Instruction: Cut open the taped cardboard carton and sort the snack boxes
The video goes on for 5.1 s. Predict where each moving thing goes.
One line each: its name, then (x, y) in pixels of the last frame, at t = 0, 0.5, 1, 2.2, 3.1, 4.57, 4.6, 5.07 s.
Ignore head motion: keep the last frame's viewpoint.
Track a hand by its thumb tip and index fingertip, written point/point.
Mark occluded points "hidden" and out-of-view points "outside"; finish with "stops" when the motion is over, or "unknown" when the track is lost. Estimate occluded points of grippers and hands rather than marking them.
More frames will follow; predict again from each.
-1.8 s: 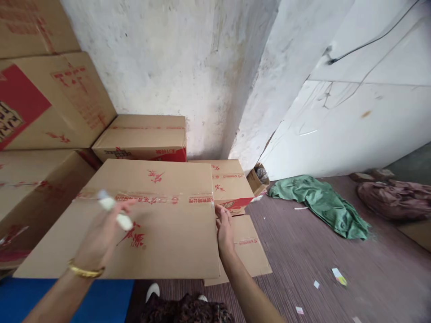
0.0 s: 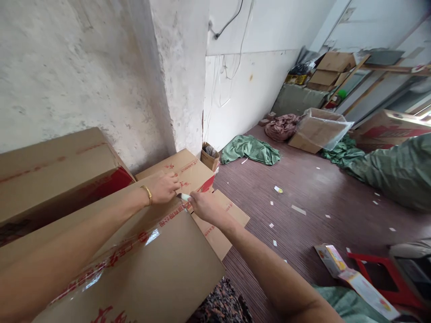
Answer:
white-handled utility knife: (186, 197) (203, 215) (187, 200) outside outside (104, 263) (108, 261) (138, 243)
left hand: (174, 189)/(171, 193) (173, 188)/(170, 193) (173, 187)/(169, 193) outside outside outside outside outside
right hand: (191, 199)/(193, 204) (206, 213)/(208, 218) (193, 202)/(194, 206) outside outside/(6, 322) (105, 271)/(105, 266) (112, 267)/(111, 262) (139, 248)/(139, 244)

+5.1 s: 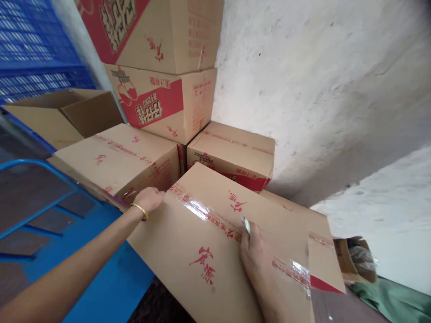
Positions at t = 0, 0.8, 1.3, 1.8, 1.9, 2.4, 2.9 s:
white-handled utility knife: (246, 225) (215, 216) (178, 195) (183, 194) (184, 194) (187, 200) (206, 210)
right hand: (247, 230)/(243, 224) (218, 218)/(215, 220) (181, 194)/(185, 197) unknown

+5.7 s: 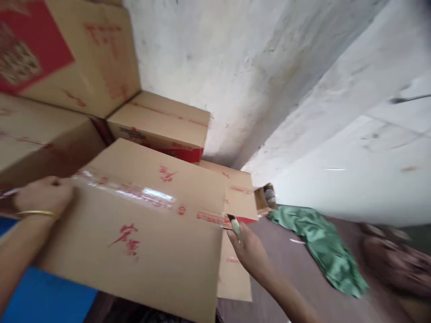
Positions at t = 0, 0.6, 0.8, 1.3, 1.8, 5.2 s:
white-handled utility knife: (235, 227) (118, 188) (82, 183) (80, 186) (101, 188) (236, 219)
left hand: (63, 181)/(62, 188) (59, 187)/(69, 198) (61, 191)/(71, 200) (62, 194)/(72, 201) (67, 190)/(74, 200) unknown
right hand: (231, 230)/(229, 229) (122, 192)/(126, 198) (90, 189)/(95, 190) (92, 189)/(94, 192) (110, 191)/(111, 195) (233, 222)/(226, 229)

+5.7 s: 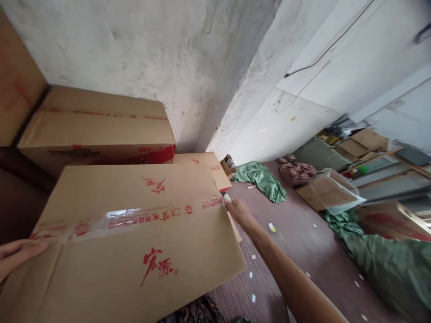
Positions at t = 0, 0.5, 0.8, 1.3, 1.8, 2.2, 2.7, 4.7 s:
white-handled utility knife: (227, 198) (224, 198) (225, 200) (217, 202) (210, 206) (207, 204) (199, 209) (141, 224)
taped cardboard carton of snacks: (135, 233) (135, 233) (137, 237) (149, 244) (148, 243) (152, 238) (152, 237) (153, 224)
right hand: (226, 201)/(224, 210) (222, 199)/(221, 205) (222, 201)/(222, 207) (215, 205)/(215, 207) (207, 209)/(211, 213) (206, 206)/(209, 213) (194, 209)/(198, 218) (143, 221)/(132, 223)

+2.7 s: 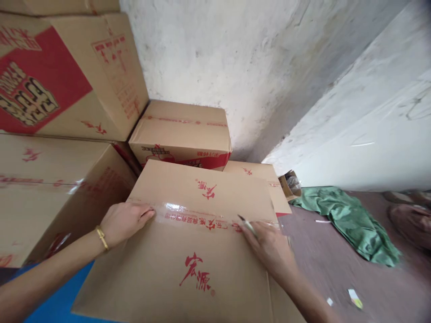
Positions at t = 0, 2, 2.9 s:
white-handled utility knife: (248, 225) (190, 220) (189, 210)
taped cardboard carton of snacks: (195, 233) (199, 223) (202, 211)
right hand: (242, 223)/(244, 234) (192, 219)/(183, 216) (195, 210)/(187, 212)

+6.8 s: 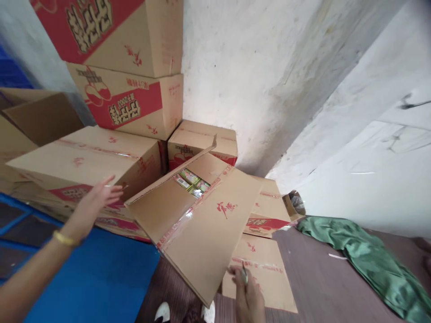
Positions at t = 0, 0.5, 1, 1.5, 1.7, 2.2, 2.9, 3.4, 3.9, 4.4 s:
white-handled utility knife: (244, 275) (204, 231) (204, 232) (176, 216) (175, 219) (168, 239) (167, 233) (205, 198) (197, 195) (197, 195)
taped cardboard carton of snacks: (195, 215) (194, 209) (202, 206) (207, 205) (207, 205) (207, 205) (193, 214) (195, 213) (202, 208) (205, 206)
left hand: (115, 185)/(116, 176) (107, 160)/(95, 153) unknown
right hand: (237, 267)/(227, 267) (214, 236)/(200, 226) (214, 238)/(199, 228) (183, 215)/(180, 217) (179, 218)/(180, 220) (170, 241)/(169, 242) (168, 235)/(171, 237) (204, 199)/(204, 200) (194, 197)/(199, 201) (195, 197)/(200, 202)

